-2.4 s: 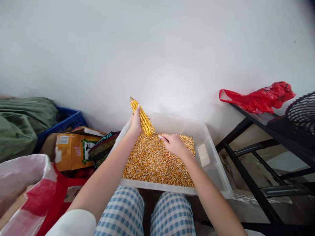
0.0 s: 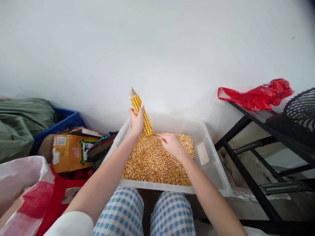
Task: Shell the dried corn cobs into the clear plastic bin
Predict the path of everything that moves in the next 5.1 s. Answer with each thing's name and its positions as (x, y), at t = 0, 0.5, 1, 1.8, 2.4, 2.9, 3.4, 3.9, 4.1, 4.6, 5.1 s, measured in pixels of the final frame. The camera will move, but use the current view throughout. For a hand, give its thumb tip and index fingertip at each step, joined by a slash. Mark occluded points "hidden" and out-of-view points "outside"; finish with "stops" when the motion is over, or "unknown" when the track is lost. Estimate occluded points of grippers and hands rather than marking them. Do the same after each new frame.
yellow dried corn cob: hidden (147, 116) (160, 120) (152, 119) (147, 118) (146, 118) (149, 119) (152, 120) (154, 122) stops
green-handled screwdriver: (158, 135) (158, 139) (156, 148) (162, 142) (165, 132) (161, 132) (162, 133) (161, 134) (161, 136) (166, 131) (167, 131)
right hand: (161, 138)/(157, 136) (160, 141)/(158, 142) (159, 150)/(159, 152) (159, 142)/(159, 141) (165, 133)/(165, 139) (164, 134)/(161, 132) (163, 134)/(160, 134) (163, 136)/(159, 137) (163, 137)/(161, 141) (171, 126)/(167, 129) (174, 125)/(170, 131)

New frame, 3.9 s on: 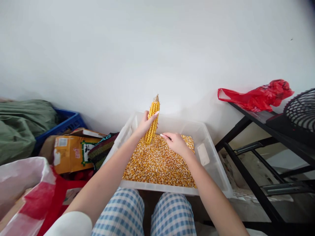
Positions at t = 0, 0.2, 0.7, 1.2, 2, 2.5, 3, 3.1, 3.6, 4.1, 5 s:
yellow dried corn cob: (153, 121) (154, 123) (155, 123) (156, 122) (157, 124) (159, 124) (161, 124) (157, 122) (153, 120) (162, 124) (155, 122)
green-handled screwdriver: (162, 135) (162, 136) (167, 132) (167, 132) (168, 132) (167, 134) (165, 139) (163, 139) (167, 132) (167, 136) (170, 131)
left hand: (157, 115)/(155, 115) (160, 118)/(157, 117) (158, 114)/(157, 116) (162, 118)/(160, 117) (161, 117)/(160, 117) (164, 121)/(161, 119) (166, 122)/(162, 119) (162, 119)/(159, 117) (157, 114)/(154, 114) (167, 124)/(163, 120) (158, 115)/(158, 115)
right hand: (164, 137)/(160, 138) (163, 138)/(162, 142) (172, 126)/(168, 130) (174, 126)/(170, 132) (176, 125)/(172, 131) (174, 127)/(170, 133) (168, 129)/(166, 136) (166, 130)/(165, 137) (173, 127)/(169, 132) (171, 129)/(168, 134) (180, 125)/(173, 131)

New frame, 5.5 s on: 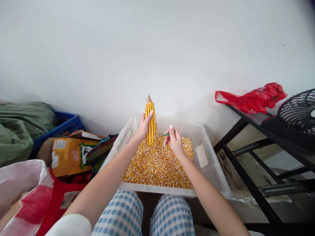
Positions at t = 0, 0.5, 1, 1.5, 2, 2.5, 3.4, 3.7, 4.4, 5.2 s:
yellow dried corn cob: (151, 122) (149, 121) (150, 123) (153, 123) (155, 126) (156, 124) (162, 130) (158, 127) (157, 126) (165, 129)
green-handled screwdriver: (164, 135) (163, 135) (167, 130) (166, 131) (167, 134) (169, 133) (169, 135) (168, 137) (168, 133) (173, 133)
left hand: (151, 115)/(152, 116) (149, 113)/(149, 115) (150, 114)/(151, 115) (154, 116)/(156, 117) (158, 119)/(158, 120) (160, 119)/(158, 118) (168, 131)/(165, 126) (163, 124)/(161, 122) (161, 121)/(161, 121) (169, 134)/(166, 125)
right hand: (172, 129)/(167, 135) (170, 130)/(165, 135) (175, 128)/(170, 131) (172, 130)/(166, 132) (167, 135)/(164, 135) (177, 129)/(170, 133) (175, 127)/(171, 133) (173, 128)/(169, 135) (175, 128)/(170, 133) (172, 132)/(169, 137)

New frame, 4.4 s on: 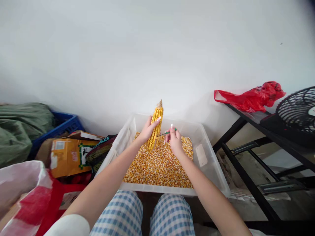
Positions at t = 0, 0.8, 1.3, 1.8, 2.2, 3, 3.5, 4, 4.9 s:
yellow dried corn cob: (156, 126) (163, 128) (154, 126) (159, 128) (163, 129) (160, 129) (167, 131) (155, 127) (155, 127)
left hand: (159, 120)/(159, 121) (168, 134)/(164, 125) (158, 121)/(157, 121) (164, 126)/(161, 124) (168, 132)/(164, 125) (164, 126)/(162, 124) (171, 137)/(168, 128) (157, 119)/(159, 118) (157, 119)/(159, 118)
right hand: (173, 128)/(168, 133) (171, 131)/(167, 137) (178, 126)/(171, 131) (171, 128)/(167, 134) (170, 130)/(166, 135) (172, 128)/(169, 135) (169, 132)/(165, 136) (175, 125)/(169, 132) (176, 127)/(170, 129)

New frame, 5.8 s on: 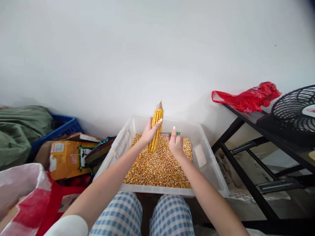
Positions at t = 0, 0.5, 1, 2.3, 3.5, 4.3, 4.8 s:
yellow dried corn cob: (156, 128) (163, 130) hidden (162, 130) hidden (148, 128) (148, 128)
green-handled screwdriver: (170, 133) (175, 131) (171, 133) (169, 134) (165, 131) (157, 136) (156, 135)
left hand: (161, 123)/(159, 123) (167, 136)/(164, 127) unknown
right hand: (173, 131)/(168, 138) (173, 129)/(171, 138) (174, 127)/(172, 137) (166, 132)/(165, 139) (166, 130)/(162, 131) (160, 138)/(162, 142) (159, 138)/(161, 141)

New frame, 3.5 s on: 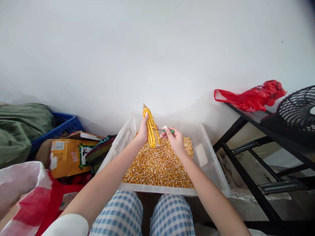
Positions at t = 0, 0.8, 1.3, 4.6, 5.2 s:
green-handled screwdriver: (166, 130) (158, 135) stops
right hand: (167, 129)/(163, 130) (161, 137)/(162, 141) (159, 137)/(162, 141) (161, 136)/(163, 140) (162, 136)/(164, 141)

